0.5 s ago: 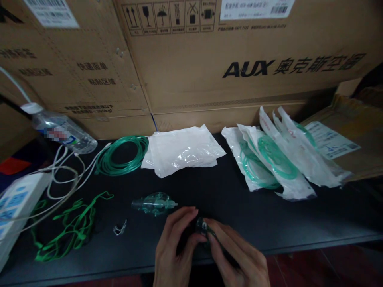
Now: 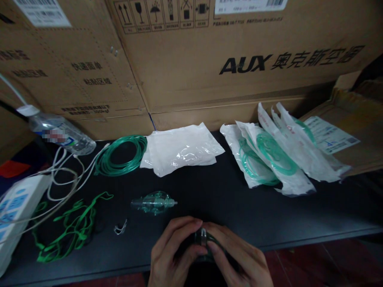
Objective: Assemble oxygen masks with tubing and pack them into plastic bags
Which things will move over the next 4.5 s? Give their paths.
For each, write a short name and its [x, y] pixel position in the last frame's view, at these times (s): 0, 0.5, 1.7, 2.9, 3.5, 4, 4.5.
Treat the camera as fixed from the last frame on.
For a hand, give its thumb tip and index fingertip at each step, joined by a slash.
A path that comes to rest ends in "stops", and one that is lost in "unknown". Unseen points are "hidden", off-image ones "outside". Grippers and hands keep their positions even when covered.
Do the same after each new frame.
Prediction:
clear green oxygen mask with metal nose clip: [203, 242] [205, 249] [208, 235] [203, 245] [203, 247] [202, 238] [203, 239]
left hand: [202, 248]/[201, 227] [202, 256]/[201, 237] [201, 243]/[201, 219] [208, 254]/[211, 231] [206, 255]/[212, 228] [202, 251]/[203, 229] [204, 256]/[203, 222]
right hand: [211, 245]/[203, 234] [212, 255]/[204, 239] [203, 255]/[212, 228] [211, 255]/[196, 246] [216, 236]/[211, 258] [215, 238]/[210, 242] [220, 247]/[209, 224]

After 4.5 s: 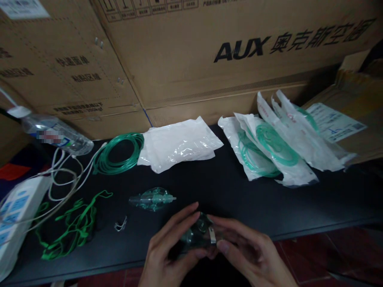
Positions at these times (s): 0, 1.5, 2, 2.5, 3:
clear green oxygen mask with metal nose clip: [200, 234] [201, 228] [209, 217] [215, 225] [218, 230]
left hand: [202, 251]/[200, 217] [197, 243]/[197, 218] [193, 229]/[196, 209] [199, 231]/[202, 220] [201, 237]/[202, 227]
right hand: [218, 241]/[206, 219] [209, 248]/[204, 235] [219, 228]/[218, 232] [213, 240]/[205, 233] [208, 246]/[200, 238]

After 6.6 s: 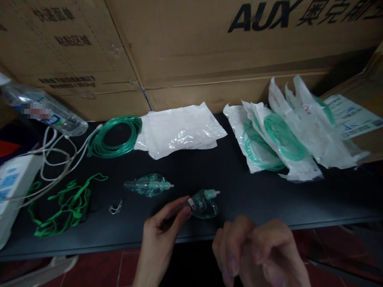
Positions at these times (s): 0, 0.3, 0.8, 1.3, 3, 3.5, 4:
clear green oxygen mask with metal nose clip: [203, 205] [204, 218] [209, 234] [216, 249] [212, 218] [206, 215] [201, 212]
left hand: [189, 208]/[189, 201] [187, 216]/[189, 208] [188, 226]/[189, 217] [191, 240]/[188, 237] [188, 212]/[195, 215] unknown

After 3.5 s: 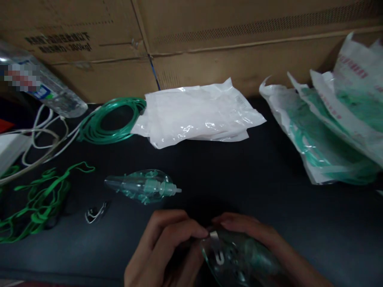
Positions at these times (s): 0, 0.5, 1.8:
clear green oxygen mask with metal nose clip: [244, 263] [233, 255] [234, 250]

